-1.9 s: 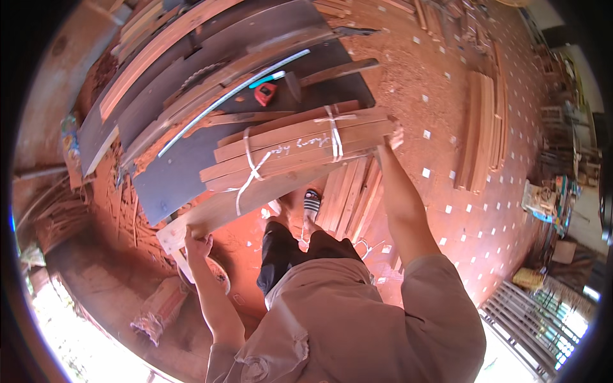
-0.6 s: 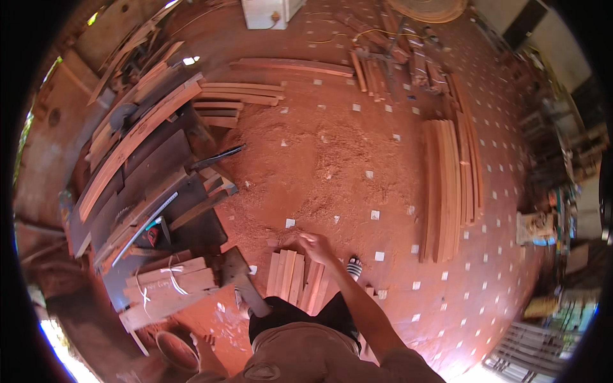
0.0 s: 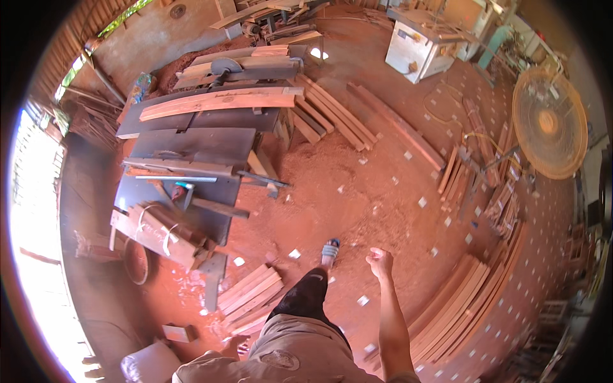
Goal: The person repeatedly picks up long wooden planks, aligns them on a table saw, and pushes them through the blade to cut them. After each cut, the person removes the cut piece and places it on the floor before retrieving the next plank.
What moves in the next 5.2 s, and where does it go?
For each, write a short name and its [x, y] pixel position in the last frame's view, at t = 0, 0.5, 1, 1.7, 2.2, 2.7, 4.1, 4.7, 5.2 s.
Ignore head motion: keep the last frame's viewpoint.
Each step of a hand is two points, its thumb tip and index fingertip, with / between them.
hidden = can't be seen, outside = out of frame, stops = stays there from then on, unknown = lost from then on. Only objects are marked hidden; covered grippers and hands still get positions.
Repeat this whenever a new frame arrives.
left hand: [249, 332]/[248, 338] [310, 194]/[314, 195] [334, 154]/[334, 163] [319, 38]/[319, 40] [334, 32]/[334, 34] [334, 16]/[334, 17] outside outside outside/[388, 1]
right hand: [366, 257]/[370, 251] [424, 249]/[424, 253] [438, 133]/[439, 133] [406, 68]/[407, 67] [371, 25]/[371, 28] [374, 15]/[375, 18] outside outside outside

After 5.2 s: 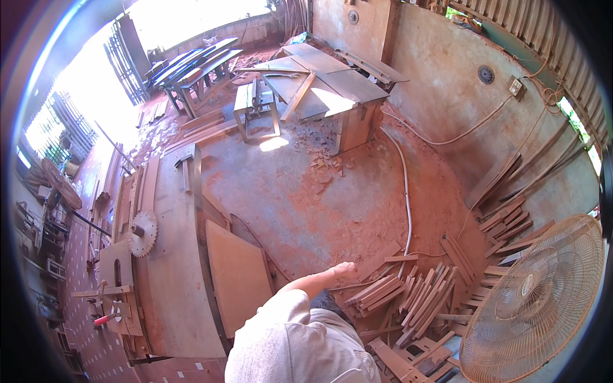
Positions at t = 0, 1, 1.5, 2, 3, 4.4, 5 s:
long wooden plank: [177, 68] [177, 68] [177, 68] [177, 68] [177, 68] [177, 68] [163, 67]
left hand: [359, 275]/[355, 273] [343, 283]/[340, 280] [276, 244]/[274, 246] [231, 214]/[233, 220] [217, 167]/[221, 168] [159, 88]/[160, 89] [147, 85]/[148, 88]
right hand: [432, 331]/[442, 333] [419, 343]/[427, 345] [369, 297]/[378, 301] [357, 140]/[366, 137] [193, 86]/[193, 84] [154, 88]/[156, 88] [161, 74]/[164, 74]

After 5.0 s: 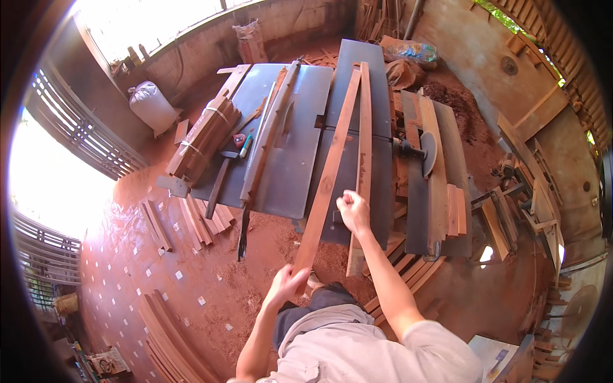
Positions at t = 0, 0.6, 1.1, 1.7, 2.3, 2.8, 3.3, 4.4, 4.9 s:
long wooden plank: [331, 168] [273, 228] [242, 256] [244, 256] [244, 238] [247, 230] [250, 224] [257, 209] [254, 220]
left hand: [306, 271]/[299, 273] [245, 341]/[227, 330] [242, 331]/[240, 334] [240, 327]/[240, 333] [236, 307]/[233, 318] [237, 300]/[234, 311] [239, 295]/[239, 306] [243, 277]/[245, 289] [239, 325]/[239, 331]
right hand: [337, 202]/[343, 196] [279, 202]/[281, 209] [231, 283]/[240, 290] [254, 196]/[269, 198] [255, 179]/[268, 181] [258, 172]/[271, 174] [261, 168]/[273, 169] [267, 155]/[277, 158] [268, 153]/[276, 161]

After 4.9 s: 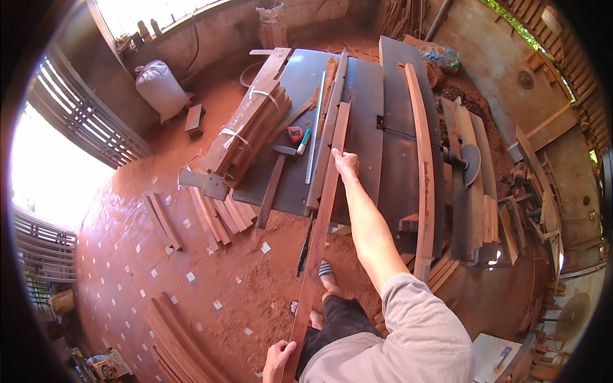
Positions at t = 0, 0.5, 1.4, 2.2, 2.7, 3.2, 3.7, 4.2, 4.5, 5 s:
long wooden plank: [321, 228] [319, 229] [324, 205] [324, 206] [327, 191] [332, 170] [334, 158] [332, 165] [336, 150] [339, 145]
left hand: [295, 344]/[290, 349] [295, 338]/[293, 343] [301, 308]/[298, 317] [293, 348]/[291, 356] [294, 341]/[293, 348] [299, 320]/[299, 330] [299, 305]/[301, 317] [299, 306]/[302, 321] [303, 293]/[304, 310] [309, 265]/[309, 283]
right hand: [334, 150]/[339, 160] [323, 192]/[334, 201] [327, 163]/[333, 175] [319, 197]/[333, 201] [322, 187]/[337, 191] [328, 165]/[342, 170] [328, 161]/[340, 164] [317, 200]/[330, 202] [320, 187]/[333, 189] [324, 176]/[344, 173]

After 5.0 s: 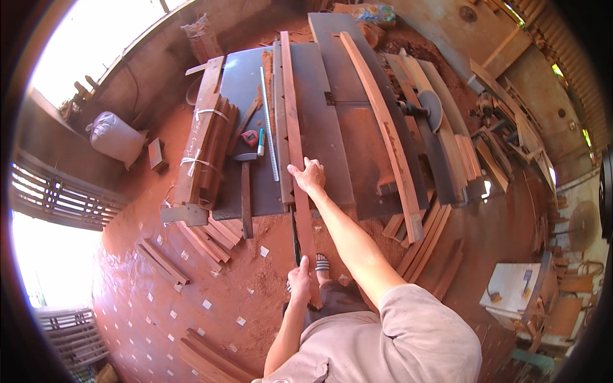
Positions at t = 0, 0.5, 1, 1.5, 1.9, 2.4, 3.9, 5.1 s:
long wooden plank: [294, 134] [291, 133] [289, 126] [289, 120] [292, 112] [288, 96] [289, 74] [287, 62]
left hand: [305, 257]/[311, 273] [302, 234]/[308, 248] [299, 222]/[303, 237] [301, 212]/[304, 227] [307, 215]/[297, 220] [298, 200]/[297, 174] [291, 164]/[291, 143] [285, 142]/[285, 116]
right hand: [289, 168]/[308, 158] [319, 246]/[309, 214] [311, 234]/[305, 201] [311, 226]/[306, 191] [313, 215]/[308, 182] [308, 194]/[303, 170] [304, 168]/[304, 142] [329, 190]/[340, 172]

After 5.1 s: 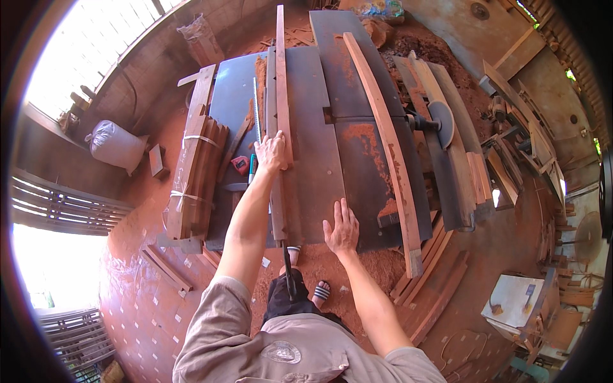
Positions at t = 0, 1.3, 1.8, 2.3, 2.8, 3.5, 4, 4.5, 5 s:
long wooden plank: [282, 75] [281, 57] [281, 43] [281, 44] [292, 120] [281, 147] [243, 166] [308, 239] [254, 267]
left hand: [281, 166]/[280, 136] [278, 133]/[277, 110] [275, 105]/[276, 87] [277, 62]/[273, 62] [285, 227]/[286, 212] [300, 271]/[306, 265] [172, 121]/[208, 74] [241, 351]/[234, 320] [296, 373]/[278, 348]
right hand: [327, 221]/[339, 202] [327, 222]/[339, 203] [327, 223]/[339, 205] [328, 220]/[341, 203] [304, 173]/[296, 174] [282, 207]/[291, 206] [338, 275]/[349, 252] [359, 230]/[366, 211] [288, 188]/[285, 169]

